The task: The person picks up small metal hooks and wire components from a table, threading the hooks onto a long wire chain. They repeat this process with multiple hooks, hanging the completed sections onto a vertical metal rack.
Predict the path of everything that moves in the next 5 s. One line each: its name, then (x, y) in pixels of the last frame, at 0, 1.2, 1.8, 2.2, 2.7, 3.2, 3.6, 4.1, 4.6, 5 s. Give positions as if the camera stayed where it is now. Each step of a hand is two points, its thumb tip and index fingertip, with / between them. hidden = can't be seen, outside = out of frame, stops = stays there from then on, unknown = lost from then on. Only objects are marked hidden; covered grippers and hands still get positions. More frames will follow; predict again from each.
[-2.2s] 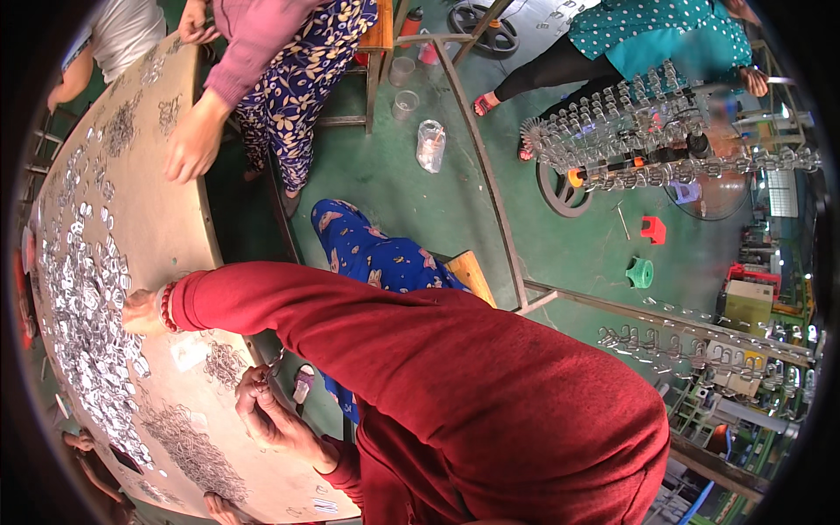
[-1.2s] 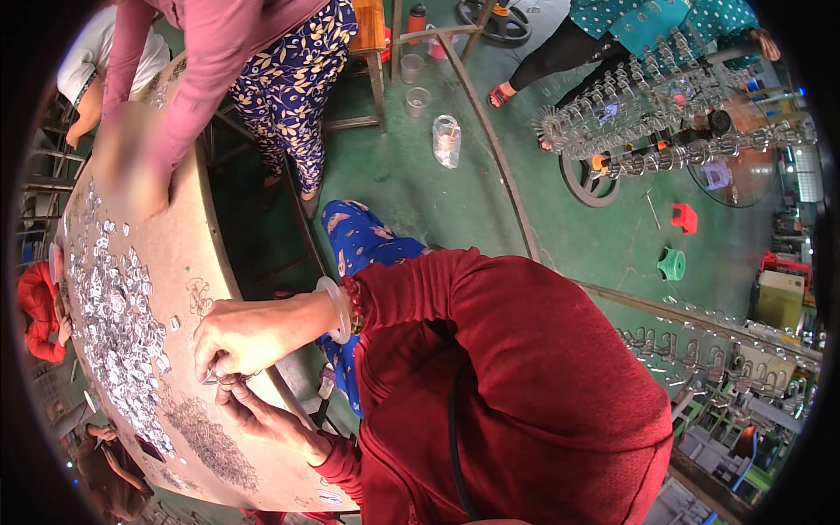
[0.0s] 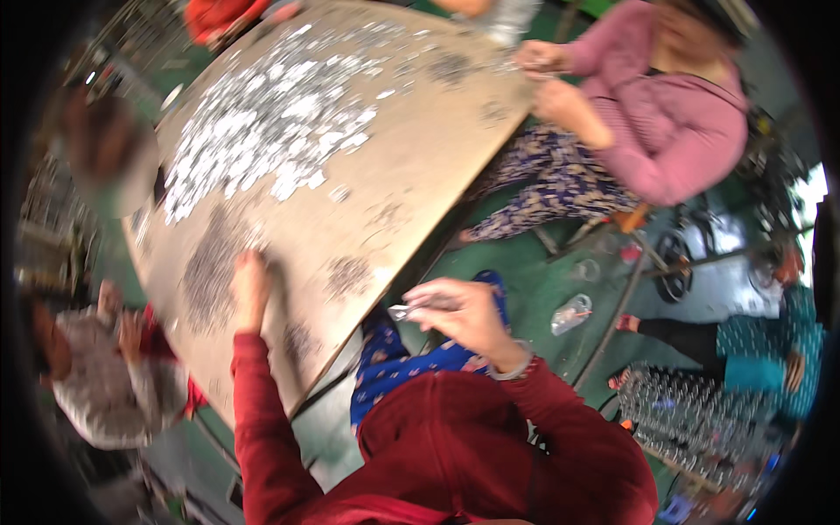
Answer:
chain of metal buckles and wire hooks: (399, 312) (430, 269) (414, 281) (404, 269) (401, 292) (418, 277) (417, 279) (434, 279) (428, 278) (416, 268)
silver metal buckle: (339, 194) (339, 194) (349, 183) (405, 260) hidden hidden hidden hidden hidden hidden
left hand: (258, 262)/(255, 258) (418, 278)/(420, 275) (407, 290)/(408, 284) (411, 282)/(410, 278) (266, 231)/(261, 229) (262, 237)/(256, 232) (321, 253)/(325, 253) (421, 280)/(422, 268) (406, 258)/(405, 250) (407, 271)/(407, 268)
right hand: (416, 314)/(410, 299) (461, 217)/(450, 203) (358, 186)/(354, 178) (422, 264)/(417, 252) (426, 281)/(420, 272) (426, 283)/(421, 272) (427, 287)/(424, 277) (440, 288)/(439, 279) (519, 197)/(514, 185) (406, 150)/(404, 132)

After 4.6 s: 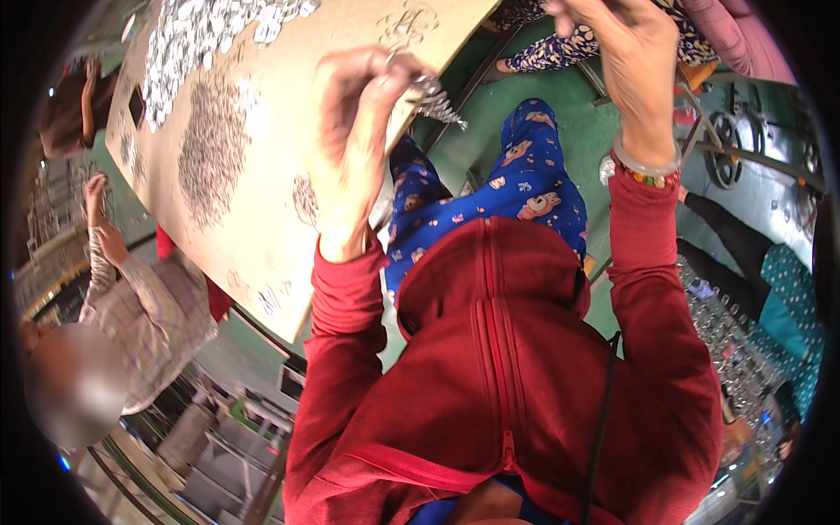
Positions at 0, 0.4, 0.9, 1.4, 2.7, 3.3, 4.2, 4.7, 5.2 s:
chain of metal buckles and wire hooks: (437, 102) (420, 92) (454, 122) (436, 84) (429, 101) (510, 98) hidden hidden hidden
left hand: (395, 77)/(392, 65) (408, 100)/(406, 95) (443, 131)/(444, 123) (429, 110)/(426, 103) (198, 111)/(195, 105) outside/(260, 1) unknown
right hand: outside outside outside (442, 40)/(436, 21) (463, 63)/(459, 48) outside unknown

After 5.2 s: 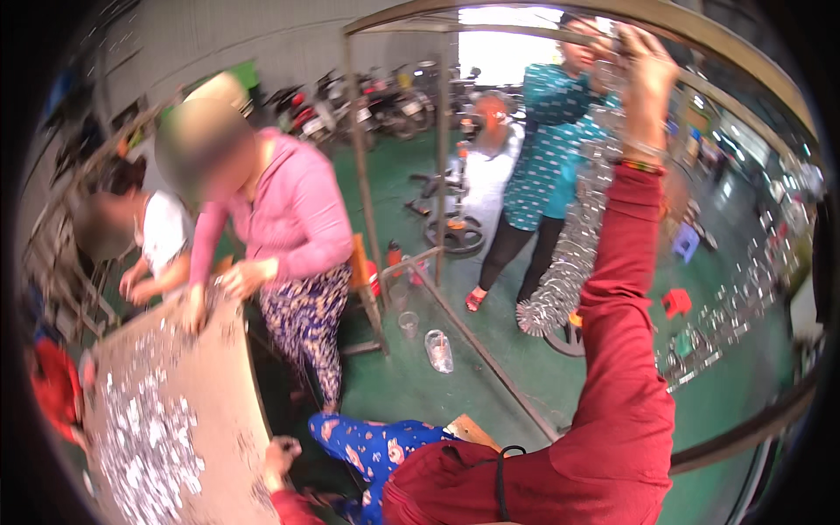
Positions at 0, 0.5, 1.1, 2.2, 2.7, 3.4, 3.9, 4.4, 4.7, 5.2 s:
short chain of metal buckles and wire hooks: hidden hidden hidden hidden hidden hidden (210, 447) (255, 476) (260, 474) (263, 480)
left hand: (303, 444)/(300, 439) (320, 433)/(318, 426) (217, 515)/(216, 511) outside outside outside (250, 498)/(251, 498) (255, 481)/(251, 483) (259, 478)/(256, 480) (263, 485)/(262, 484)
right hand: (633, 30)/(629, 25) (400, 198)/(396, 190) (238, 344)/(228, 337) (234, 369)/(229, 367) (236, 370)/(231, 370) (229, 382)/(223, 382) (216, 450)/(212, 444) (259, 471)/(253, 469) (267, 470)/(259, 467) (235, 408)/(227, 401)

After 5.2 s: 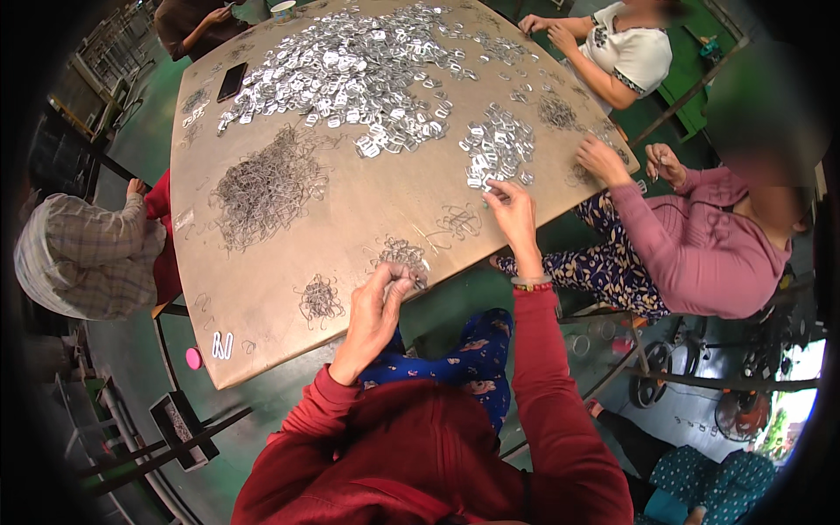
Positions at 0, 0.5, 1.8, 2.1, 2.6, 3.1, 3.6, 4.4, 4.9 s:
short chain of metal buckles and wire hooks: (415, 278) (441, 288) (438, 290) (462, 308) (468, 323) (468, 314) (450, 315) (474, 293) (473, 303)
left hand: (409, 281)/(408, 276) (439, 300)/(438, 295) (272, 232)/(267, 231) (267, 235)/(265, 229) (261, 211)/(262, 208) (458, 327)/(460, 320) (439, 318)/(441, 317) (464, 312)/(465, 304) (373, 259)/(365, 240)
right hand: (487, 197)/(491, 184) (490, 242)/(490, 229) (456, 293)/(458, 280) (475, 312)/(478, 301) (482, 327)/(483, 317) (472, 321)/(476, 313) (491, 240)/(490, 227) (491, 295)/(493, 283) (490, 307)/(497, 298)

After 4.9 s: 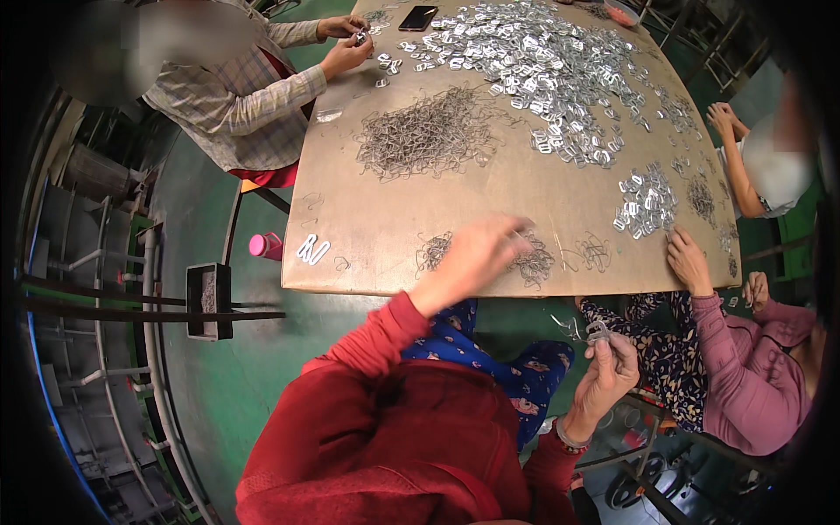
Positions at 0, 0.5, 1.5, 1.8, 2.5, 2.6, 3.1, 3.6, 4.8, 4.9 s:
short chain of metal buckles and wire hooks: (585, 331) (587, 325) (572, 343) (596, 346) (553, 354) (553, 353) (588, 325) (594, 338) (569, 348) (568, 347)
left hand: (519, 246)/(519, 225) (438, 162)/(431, 157) (545, 243)/(549, 240) (588, 346)/(597, 342) (545, 346)/(547, 344) (545, 348)/(547, 346) (573, 330)/(575, 325) (575, 344)/(583, 325) (503, 202)/(508, 199) (514, 207)/(519, 204)
right hand: (597, 341)/(608, 336) (596, 336)/(605, 332) (581, 343)/(588, 334) (596, 347)/(602, 340) (636, 237)/(637, 222) (636, 236)/(639, 221) (600, 330)/(607, 319) (598, 349)/(607, 340) (578, 356)/(585, 351) (577, 357)/(585, 351)

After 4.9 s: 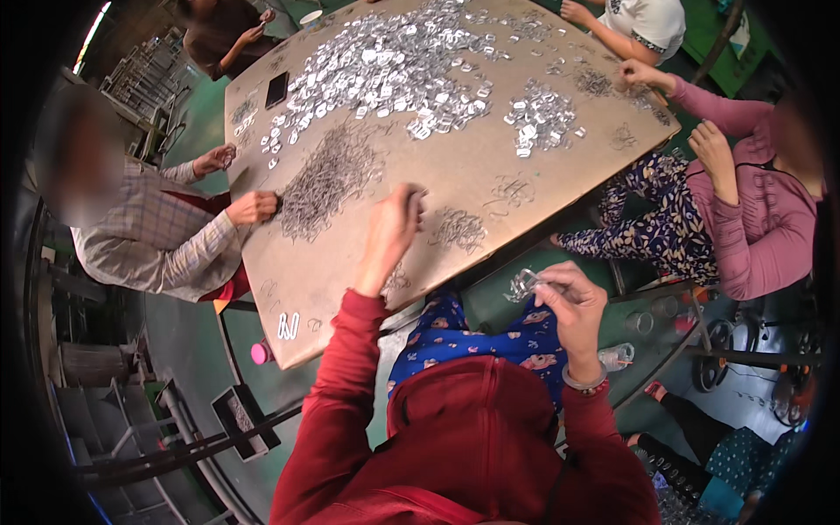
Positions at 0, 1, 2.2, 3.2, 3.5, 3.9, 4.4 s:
short chain of metal buckles and wire hooks: (522, 283) (517, 269) (531, 247) (517, 275) (512, 277) (519, 278) (498, 276)
left hand: (414, 199)/(418, 194) (509, 265)/(512, 262) (515, 269)/(516, 259) (377, 181)/(375, 177) (504, 272)/(501, 267) (513, 281)/(511, 274) (490, 278)/(490, 269)
right hand: (538, 287)/(539, 277) (529, 263)/(528, 256) (540, 253)/(542, 240) (533, 277)/(535, 269) (525, 283)/(526, 275) (524, 285)/(525, 277) (502, 292)/(501, 285)

